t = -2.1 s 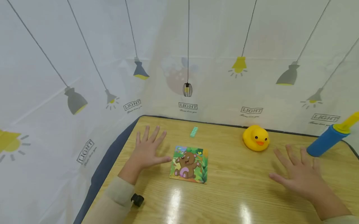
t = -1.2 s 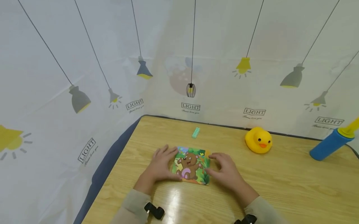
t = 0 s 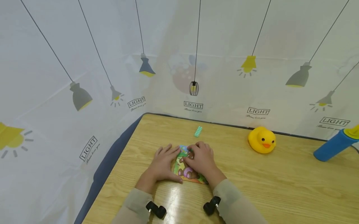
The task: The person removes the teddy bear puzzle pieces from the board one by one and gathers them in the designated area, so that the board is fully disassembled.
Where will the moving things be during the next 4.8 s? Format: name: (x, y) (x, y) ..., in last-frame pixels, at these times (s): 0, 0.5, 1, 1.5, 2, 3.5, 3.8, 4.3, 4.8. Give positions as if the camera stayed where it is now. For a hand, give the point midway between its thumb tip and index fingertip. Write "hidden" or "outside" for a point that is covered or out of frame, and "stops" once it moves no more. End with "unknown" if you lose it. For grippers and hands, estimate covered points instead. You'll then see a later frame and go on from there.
blue and green corner puzzle piece: (184, 152) (184, 152) (184, 152) (185, 152) (193, 154) (233, 161) stops
right hand: (185, 152) (185, 152) (185, 152) (185, 151) (191, 151) (234, 161) (235, 160) (225, 157) (207, 155)

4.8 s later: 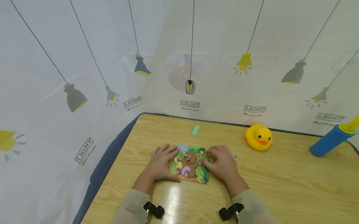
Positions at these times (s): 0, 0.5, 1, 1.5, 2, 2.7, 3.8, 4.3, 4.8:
brown and green bear-head puzzle piece: (191, 154) (191, 154) (191, 154) (191, 154) (192, 153) (193, 152) (201, 155) (222, 158) (240, 161)
right hand: (204, 154) (195, 152) (192, 152) (192, 152) (192, 153) (192, 152) (202, 152) (221, 156) (239, 160)

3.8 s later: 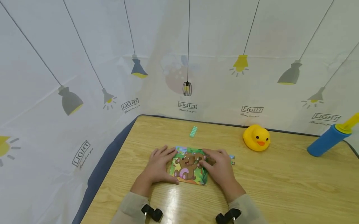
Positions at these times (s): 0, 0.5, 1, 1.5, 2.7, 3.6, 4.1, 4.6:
brown and green bear-head puzzle piece: (199, 157) (220, 160) (238, 162) (251, 162) (253, 162) (256, 163) stops
right hand: (200, 154) (219, 158) (237, 160) (249, 160) (251, 160) (227, 157) (204, 156) (200, 154)

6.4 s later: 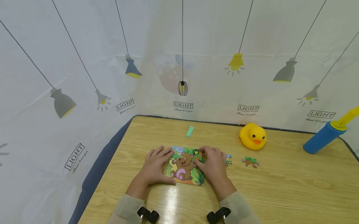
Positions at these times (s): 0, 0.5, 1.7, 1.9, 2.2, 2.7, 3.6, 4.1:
green corner puzzle piece with yellow butterfly: (196, 155) (196, 156) (224, 160) (232, 161) (247, 162) (267, 164) (272, 166) (273, 166)
right hand: (196, 154) (197, 154) (225, 157) (234, 158) (248, 160) (268, 161) (274, 162) (274, 162)

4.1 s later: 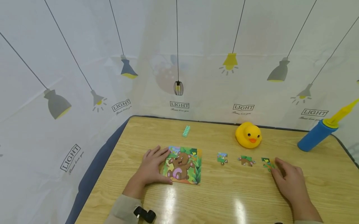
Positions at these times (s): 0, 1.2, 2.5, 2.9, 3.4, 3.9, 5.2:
right hand: (269, 160) (212, 160) (174, 161) (174, 161) (174, 161) (174, 161) (171, 161)

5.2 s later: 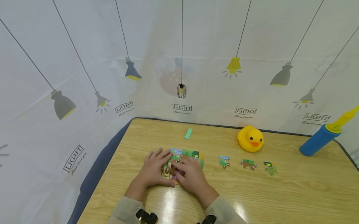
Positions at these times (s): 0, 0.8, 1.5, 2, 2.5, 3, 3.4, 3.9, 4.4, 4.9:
brown and yellow bear-arm puzzle piece: (172, 169) (178, 166) (216, 171) (225, 175) stops
right hand: (173, 163) (182, 157) (219, 163) (224, 167) (221, 172) (220, 174) (220, 173) (216, 168) (199, 167) (187, 164)

